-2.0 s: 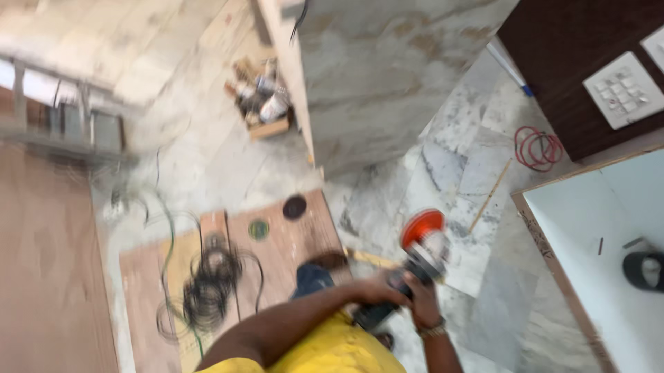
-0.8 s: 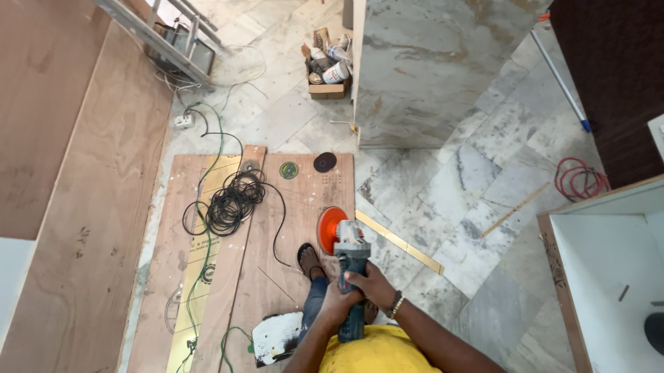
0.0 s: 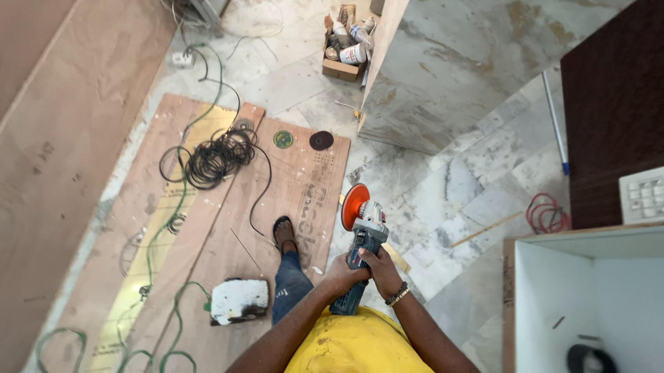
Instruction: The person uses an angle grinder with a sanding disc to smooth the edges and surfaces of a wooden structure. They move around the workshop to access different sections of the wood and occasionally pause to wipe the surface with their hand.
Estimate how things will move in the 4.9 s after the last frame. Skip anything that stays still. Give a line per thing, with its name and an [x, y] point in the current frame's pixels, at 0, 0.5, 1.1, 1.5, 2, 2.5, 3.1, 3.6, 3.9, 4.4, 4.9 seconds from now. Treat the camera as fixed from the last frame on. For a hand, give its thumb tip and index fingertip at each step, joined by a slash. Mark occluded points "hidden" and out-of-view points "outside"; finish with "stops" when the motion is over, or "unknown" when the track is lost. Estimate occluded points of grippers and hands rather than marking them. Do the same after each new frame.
angle grinder with orange sanding disc: [363, 245] [347, 230] [342, 231] [344, 232] [331, 229] [314, 254] [340, 233] [305, 170] [279, 160] [201, 182] [249, 185]
left hand: [370, 273]/[366, 265] [354, 257]/[354, 254] [349, 257]/[346, 260] [351, 257]/[348, 257] [346, 256]/[334, 254] [332, 271]/[322, 274] [350, 266]/[332, 239] [309, 190]/[315, 194] [291, 167]/[301, 172] [221, 171]/[226, 175] [248, 201]/[239, 199]
right hand: [362, 249]/[358, 246] [344, 238]/[343, 236] [340, 236]/[336, 237] [343, 238]/[338, 239] [380, 259]/[385, 255] [414, 351]/[417, 356] [336, 238]/[333, 245] [305, 180]/[304, 187] [289, 162]/[281, 168] [288, 117]/[285, 121] [273, 194]/[272, 196]

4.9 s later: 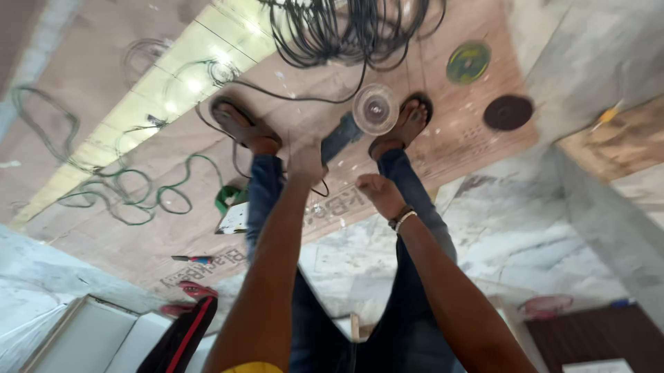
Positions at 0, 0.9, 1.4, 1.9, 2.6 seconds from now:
angle grinder with orange sanding disc: [344, 131] [333, 119] hidden hidden hidden
left hand: [324, 167]/[317, 142] [327, 131]/[312, 127] [137, 231]/[229, 194] unknown
right hand: [361, 187]/[358, 183] [338, 184]/[346, 163] [227, 239]/[227, 197] unknown

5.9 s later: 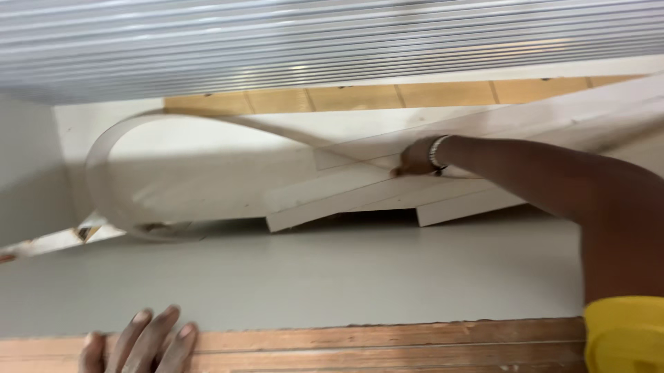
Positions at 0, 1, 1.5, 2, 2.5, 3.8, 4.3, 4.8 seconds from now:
long gold laminate strip: [456, 93] [408, 104] [407, 111] [306, 82] hidden outside outside outside
left hand: [192, 348]/[187, 328] outside/[187, 327] outside/[185, 321] outside/[194, 317] outside/[172, 327] outside outside outside
right hand: [392, 176]/[421, 173] [429, 132]/[433, 88] [422, 121]/[418, 101] [321, 107]/[319, 45] unknown

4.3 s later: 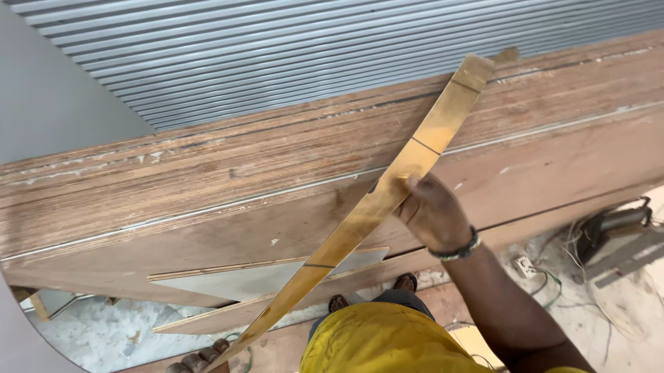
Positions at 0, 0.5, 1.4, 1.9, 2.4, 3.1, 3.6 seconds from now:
long gold laminate strip: [368, 212] [627, 276] outside outside outside outside outside
left hand: [217, 358]/[214, 306] [317, 283]/[329, 258] outside outside outside outside outside
right hand: [415, 178]/[397, 169] outside outside outside outside outside outside

